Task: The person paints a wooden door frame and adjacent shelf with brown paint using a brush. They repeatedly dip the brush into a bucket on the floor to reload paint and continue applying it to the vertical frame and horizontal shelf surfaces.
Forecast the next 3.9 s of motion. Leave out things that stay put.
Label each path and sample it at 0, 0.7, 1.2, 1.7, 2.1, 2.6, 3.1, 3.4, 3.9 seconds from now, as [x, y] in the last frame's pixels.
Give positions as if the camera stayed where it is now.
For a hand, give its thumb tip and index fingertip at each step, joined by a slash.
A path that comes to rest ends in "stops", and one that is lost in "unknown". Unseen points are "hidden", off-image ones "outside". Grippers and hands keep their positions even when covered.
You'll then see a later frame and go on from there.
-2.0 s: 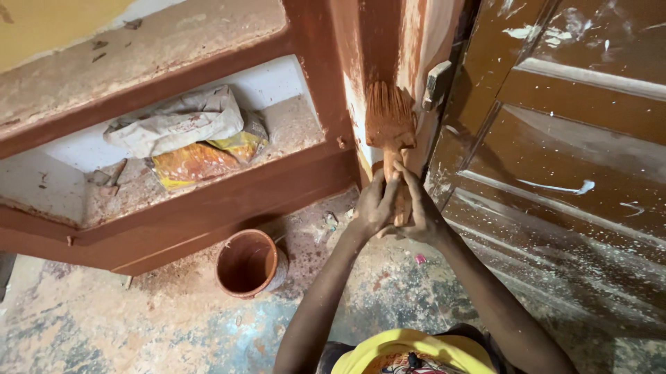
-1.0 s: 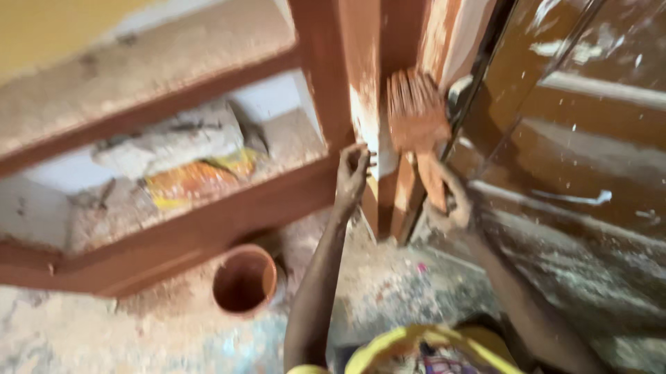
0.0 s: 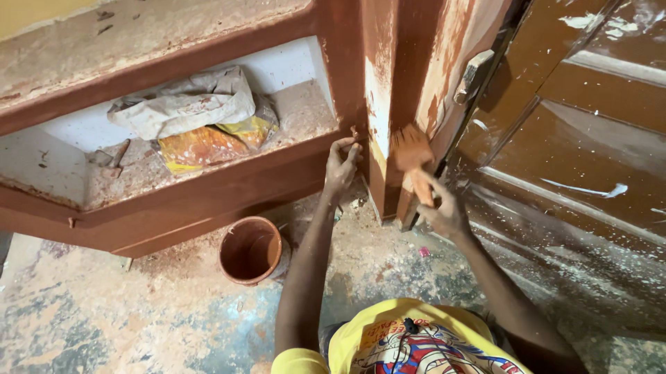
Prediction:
wide paintbrush coated in brown paint: [414, 164] [426, 85] [408, 173] [407, 178] [425, 140] [404, 174] [423, 130] [408, 150] [409, 144]
left hand: [357, 146]/[353, 141] [370, 145]/[366, 138] [361, 168]/[357, 163] [366, 175]/[361, 170] [368, 179]/[365, 175] [364, 186]/[360, 183] [371, 182]/[366, 178] [373, 177]/[369, 173] [366, 173]/[362, 169]
right hand: [420, 209]/[424, 173] [429, 148]/[440, 100] [416, 205]/[419, 179] [413, 202]/[419, 177] [428, 188]/[442, 164] [413, 207]/[413, 184] [432, 177]/[437, 153] [412, 185]/[415, 162] [422, 179]/[421, 158]

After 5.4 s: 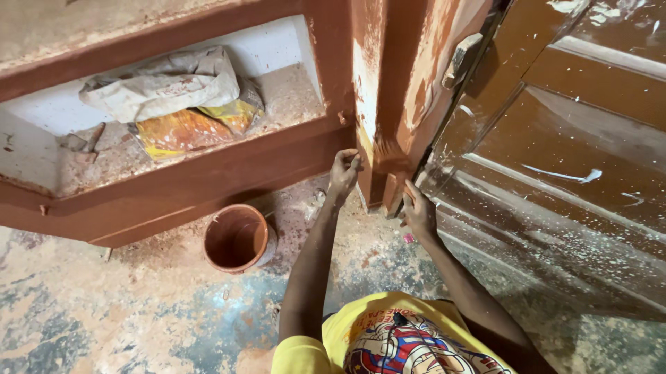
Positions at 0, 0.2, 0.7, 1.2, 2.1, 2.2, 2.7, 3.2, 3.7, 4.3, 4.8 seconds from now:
wide paintbrush coated in brown paint: [395, 168] [403, 142] [413, 88] [418, 103] [416, 121] [434, 64] [402, 159] [439, 41] [400, 167] [429, 41] [402, 165]
left hand: [359, 156]/[355, 152] [355, 153]/[352, 149] [363, 141]/[361, 136] [345, 111]/[341, 104] [355, 112]/[348, 106] [357, 112]/[351, 106] [361, 127]/[353, 121] [369, 132]/[362, 126] [368, 137]/[358, 130] [363, 141]/[356, 135] [357, 145]/[350, 140]
right hand: [402, 193]/[406, 177] [415, 174]/[417, 154] [429, 142]/[434, 120] [438, 150]/[441, 126] [430, 157]/[434, 136] [452, 121]/[459, 93] [410, 186]/[416, 167] [455, 124]/[461, 95] [400, 195]/[406, 182] [444, 117]/[457, 85] [410, 191]/[411, 180]

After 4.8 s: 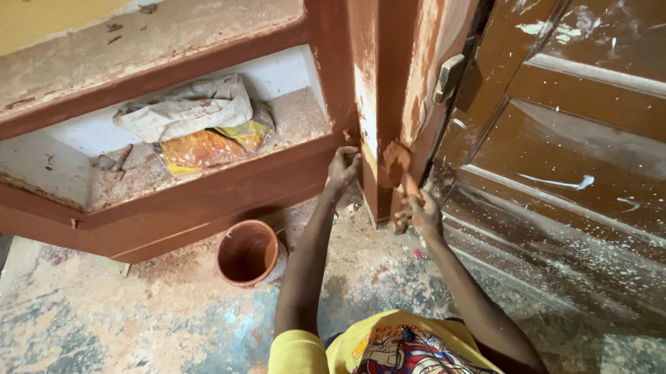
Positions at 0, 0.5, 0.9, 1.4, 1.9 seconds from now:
wide paintbrush coated in brown paint: [403, 172] [408, 73] [403, 190] [411, 82] [402, 191]
left hand: [360, 155]/[354, 151] [361, 157]/[356, 153] [356, 161]/[351, 157] [365, 160]/[360, 157] [358, 174]/[354, 171]
right hand: [411, 197]/[412, 187] [421, 133]/[431, 105] [410, 205]/[411, 188] [424, 139]/[426, 119] [406, 202]/[405, 190]

